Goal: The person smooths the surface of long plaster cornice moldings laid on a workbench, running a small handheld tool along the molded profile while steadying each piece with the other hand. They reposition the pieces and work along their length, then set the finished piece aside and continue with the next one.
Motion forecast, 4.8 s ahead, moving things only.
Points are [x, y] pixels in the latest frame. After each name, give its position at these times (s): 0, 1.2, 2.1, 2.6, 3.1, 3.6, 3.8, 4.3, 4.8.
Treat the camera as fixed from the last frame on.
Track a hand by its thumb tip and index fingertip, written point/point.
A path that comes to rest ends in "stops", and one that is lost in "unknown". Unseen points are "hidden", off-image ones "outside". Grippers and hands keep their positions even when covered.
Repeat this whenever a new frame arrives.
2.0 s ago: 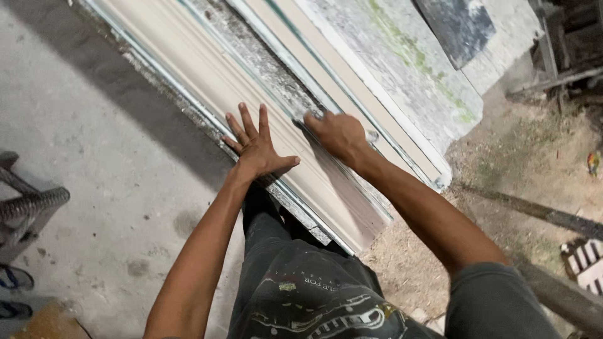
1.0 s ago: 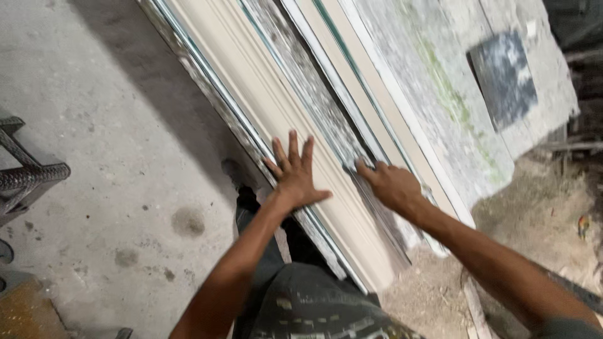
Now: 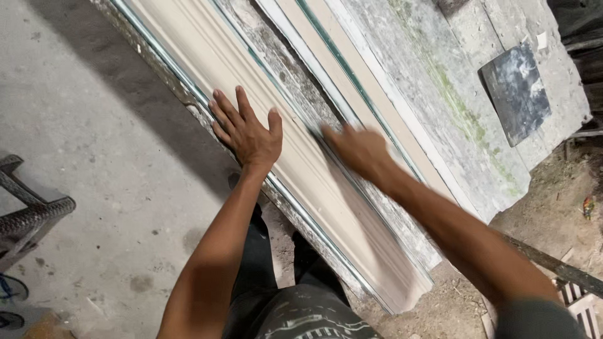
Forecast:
small metal hand scraper: [322, 130] [285, 68] outside [246, 33] outside outside outside outside outside
left hand: [273, 108]/[236, 85] [232, 60]/[186, 47] outside outside outside outside outside outside outside
right hand: [332, 141]/[333, 140] [287, 81]/[285, 73] [232, 13]/[232, 15] [265, 44]/[244, 30] outside outside outside outside outside

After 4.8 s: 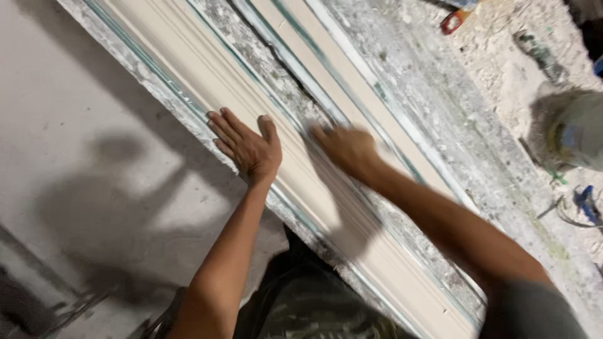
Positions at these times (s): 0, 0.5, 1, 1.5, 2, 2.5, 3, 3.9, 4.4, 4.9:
small metal hand scraper: [314, 130] [350, 170] [294, 102] [226, 18] [209, 4] [246, 48] [267, 73] [209, 98] [142, 109] [141, 112]
left hand: [265, 116]/[220, 109] [216, 62]/[167, 53] [219, 56]/[169, 41] [183, 20]/[134, 6] [192, 28]/[143, 14] [205, 49]/[161, 35] [164, 16]/outside [133, 41]/[129, 22] unknown
right hand: [334, 148]/[320, 131] [364, 187]/[344, 165] [309, 110]/[285, 92] [255, 38]/[238, 22] [240, 30]/[221, 7] [261, 68]/[249, 43] [269, 79]/[269, 65] [197, 108]/[213, 98] [113, 123]/[143, 121] [117, 128]/[144, 127]

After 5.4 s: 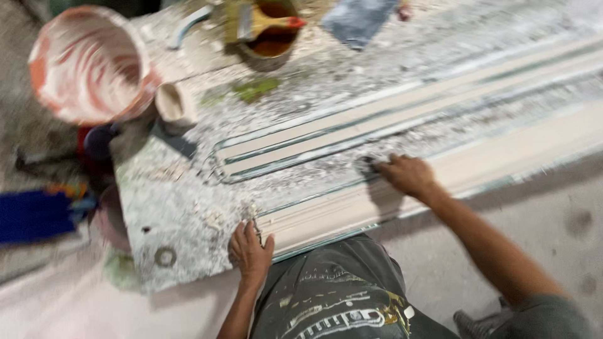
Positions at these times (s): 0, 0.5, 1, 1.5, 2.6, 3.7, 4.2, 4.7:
small metal hand scraper: [373, 163] [272, 178] [235, 185] [245, 198] [238, 198] [226, 179] [320, 163] [305, 174]
wide plaster cornice in its mold: [462, 171] [462, 171] [462, 171] [462, 171] [462, 171] [462, 171] [462, 171] [446, 163]
left hand: [272, 237]/[250, 220] [310, 246]/[273, 220] [302, 244]/[277, 212] [298, 237]/[278, 210] [304, 250]/[278, 217] [289, 240]/[270, 208] [286, 236]/[260, 202] [285, 237]/[250, 206]
right hand: [382, 177]/[366, 167] [288, 185]/[275, 175] [256, 184]/[244, 180] [263, 201]/[248, 200] [262, 204]/[249, 198] [239, 186]/[234, 182] [323, 168]/[317, 160] [310, 179]/[309, 172]

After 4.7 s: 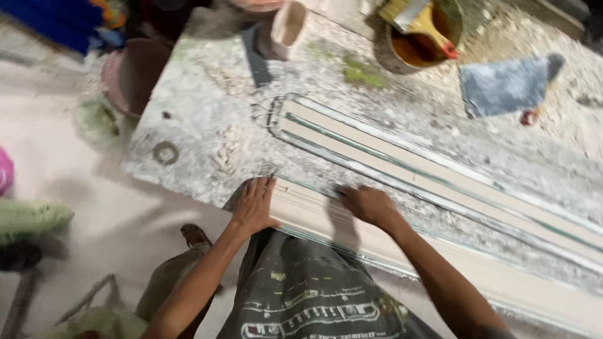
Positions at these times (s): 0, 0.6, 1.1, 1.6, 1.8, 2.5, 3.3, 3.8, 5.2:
small metal hand scraper: [338, 191] [348, 206] [354, 215] [352, 240] [359, 248] [367, 256] [363, 260] [331, 236] [265, 215]
wide plaster cornice in its mold: [452, 271] [446, 248] [445, 248] [420, 250] stops
left hand: [280, 227]/[271, 179] [290, 205]/[283, 171] [283, 164]/[269, 148] [281, 146]/[279, 152] [269, 153]/[261, 142] [260, 154]/[261, 139] [297, 180]/[298, 160] [247, 199]/[249, 179] [264, 203]/[272, 199]
right hand: [341, 200]/[342, 191] [353, 221]/[355, 202] [354, 228]/[361, 212] [351, 251]/[360, 239] [356, 260]/[365, 246] [362, 266]/[372, 251] [358, 272]/[367, 258] [337, 252]/[328, 233] [260, 236]/[267, 216]

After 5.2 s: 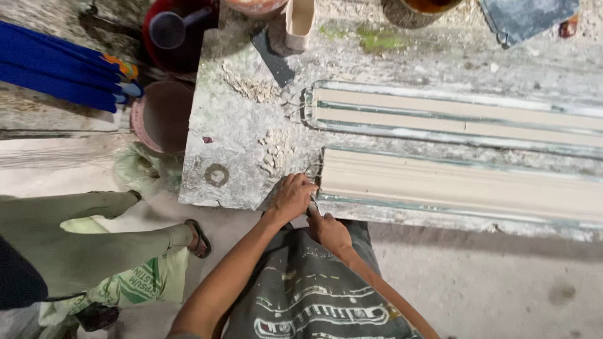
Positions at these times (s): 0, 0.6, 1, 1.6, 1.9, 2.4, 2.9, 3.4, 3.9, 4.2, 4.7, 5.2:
small metal hand scraper: [312, 206] [306, 202] [314, 214] [310, 203] [308, 205] [324, 180] [323, 178] [328, 176] [333, 184] [345, 186] [331, 171] [307, 163]
narrow dark gray scraper plate: [272, 57] [272, 57] [272, 57] [272, 57] [272, 57] [272, 57] [275, 64] [263, 59] [274, 95] [353, 36] [363, 24] [363, 24]
left hand: [308, 194]/[314, 188] [283, 171]/[279, 149] [292, 162]/[290, 137] [273, 105]/[245, 69] [288, 116]/[285, 106] [281, 89]/[274, 81] [286, 90]/[261, 72] [284, 94]/[266, 73] [273, 115]/[268, 122] [336, 68]/[332, 70] [282, 122]/[280, 109] [291, 115]/[294, 101]
right hand: [312, 228]/[314, 207] [309, 223]/[306, 204] [309, 230]/[309, 209] [310, 223]/[317, 203] [309, 227]/[316, 206] [315, 197]/[333, 177] [323, 197]/[337, 177] [328, 195]/[342, 174] [331, 202]/[347, 183] [342, 205]/[358, 186] [334, 193]/[342, 169] [307, 180]/[307, 160]

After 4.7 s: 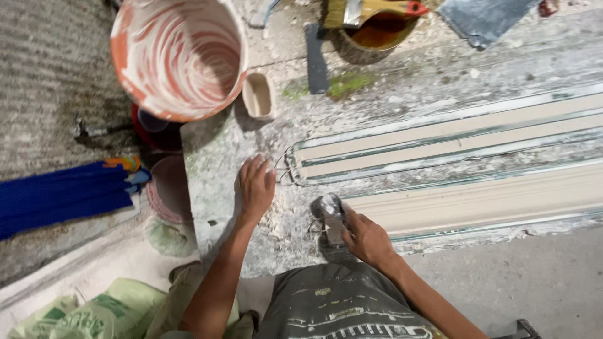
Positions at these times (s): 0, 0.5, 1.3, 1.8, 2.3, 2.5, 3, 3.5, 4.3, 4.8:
small metal hand scraper: [334, 208] [310, 204] [313, 221] [324, 243] [332, 261] [298, 248] [342, 255] [347, 257] [347, 269] [365, 249]
left hand: [275, 171]/[269, 159] [281, 163]/[281, 146] [284, 190]/[289, 177] [282, 207]/[285, 194] [286, 245]/[271, 212] [288, 231]/[268, 198] [287, 235]/[292, 216] [283, 244]/[288, 221] [345, 227]/[339, 197] [339, 226]/[328, 196]
right hand: [343, 230]/[345, 203] [314, 221]/[309, 201] [323, 243]/[315, 217] [338, 266]/[324, 243] [337, 276]/[326, 256] [317, 272]/[310, 257] [353, 283]/[349, 259] [355, 284]/[358, 259] [349, 283]/[353, 265] [370, 262]/[371, 246]

